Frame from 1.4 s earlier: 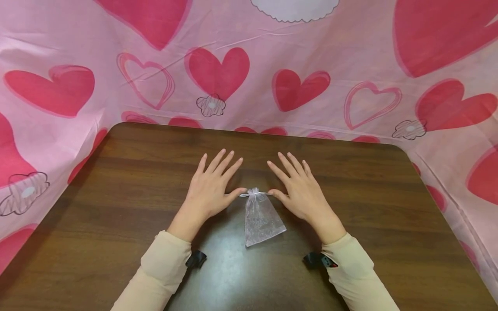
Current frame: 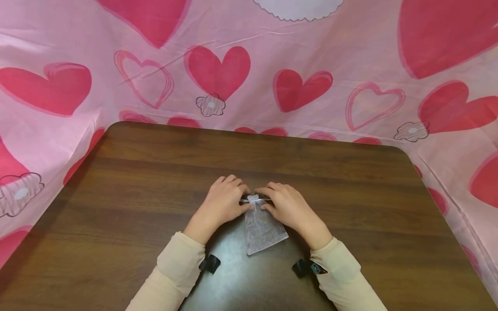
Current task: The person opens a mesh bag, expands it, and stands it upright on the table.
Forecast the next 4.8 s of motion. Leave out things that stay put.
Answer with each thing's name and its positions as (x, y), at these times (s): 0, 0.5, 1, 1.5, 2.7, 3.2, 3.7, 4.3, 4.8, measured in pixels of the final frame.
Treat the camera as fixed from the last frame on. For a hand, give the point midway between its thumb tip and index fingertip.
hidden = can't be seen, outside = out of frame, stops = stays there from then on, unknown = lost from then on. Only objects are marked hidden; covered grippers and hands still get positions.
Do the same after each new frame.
sheer white mesh drawstring bag: (262, 226) (260, 228) (263, 221) (263, 195) (263, 193) stops
left hand: (250, 202) (249, 204) (254, 196) (259, 181) (260, 184) (258, 183) (256, 181) (256, 179) (253, 178)
right hand: (258, 201) (259, 203) (261, 195) (269, 186) (270, 185) (270, 184) (272, 181) (274, 181) (277, 180)

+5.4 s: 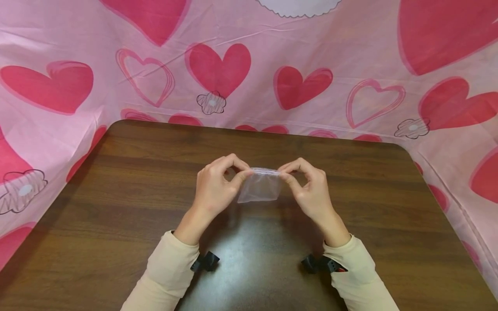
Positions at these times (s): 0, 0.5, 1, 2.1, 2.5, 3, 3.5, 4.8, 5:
right hand: (281, 175) (283, 177) (285, 176) (290, 175) stops

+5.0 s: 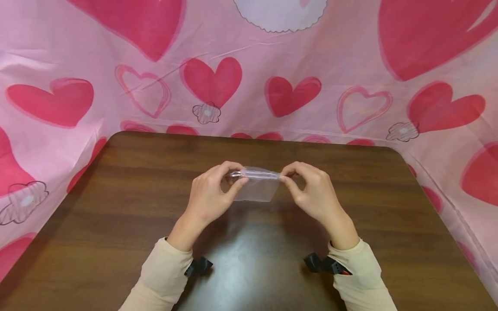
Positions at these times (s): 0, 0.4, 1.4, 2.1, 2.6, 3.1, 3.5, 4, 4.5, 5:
left hand: (244, 177) (243, 178) (240, 176) (242, 174) (239, 170) (244, 176) (236, 171) (234, 170) (234, 174) (241, 178)
right hand: (281, 179) (281, 178) (274, 179) (277, 174) (274, 179) (279, 175) (274, 178) (271, 181) (268, 183) (271, 179)

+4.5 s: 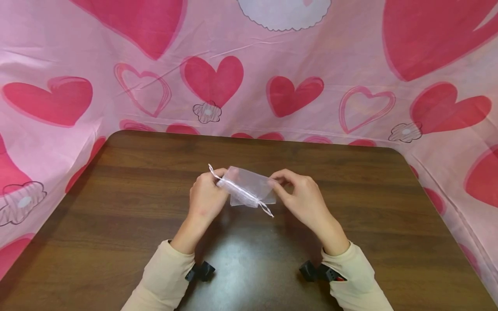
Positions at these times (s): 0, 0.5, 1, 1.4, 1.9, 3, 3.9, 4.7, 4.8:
sheer white mesh drawstring bag: (250, 186) (257, 178) (268, 180) (272, 171) (268, 169) (258, 182) (263, 190) (263, 202) (264, 201)
left hand: (235, 175) (242, 179) (242, 174) (250, 183) (253, 187) (246, 182) (253, 186) (256, 195) (255, 195)
right hand: (270, 185) (272, 180) (285, 173) (284, 171) (282, 175) (283, 168) (273, 184) (264, 191) (265, 189)

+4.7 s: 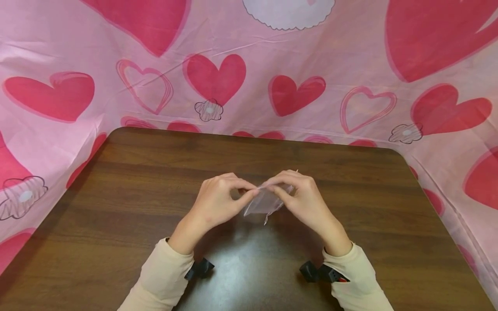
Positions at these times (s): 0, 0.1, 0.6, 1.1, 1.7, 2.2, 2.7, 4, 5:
sheer white mesh drawstring bag: (265, 200) (265, 199) (257, 183) (257, 181) (261, 182) (260, 181) (259, 185) (265, 178) (258, 179)
left hand: (257, 193) (256, 193) (251, 186) (253, 188) (254, 182) (252, 184) (255, 192) (252, 182) (251, 179)

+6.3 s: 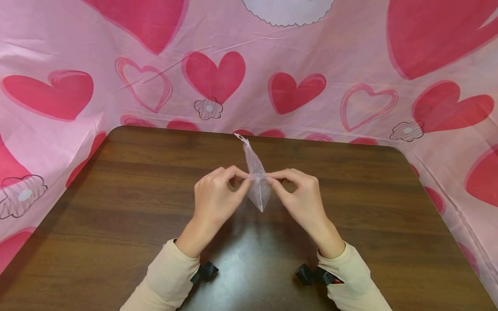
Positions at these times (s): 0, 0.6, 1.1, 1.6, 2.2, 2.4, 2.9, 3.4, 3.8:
sheer white mesh drawstring bag: (258, 178) (261, 186) (255, 181) (260, 186) (254, 184) (256, 185) (257, 185) (261, 190) (254, 184)
left hand: (248, 179) (257, 177) (246, 174) (259, 179) (249, 176) (250, 177) (253, 184) (257, 186) (252, 183)
right hand: (267, 179) (269, 183) (264, 182) (266, 184) (266, 184) (268, 184) (268, 187) (267, 189) (264, 190)

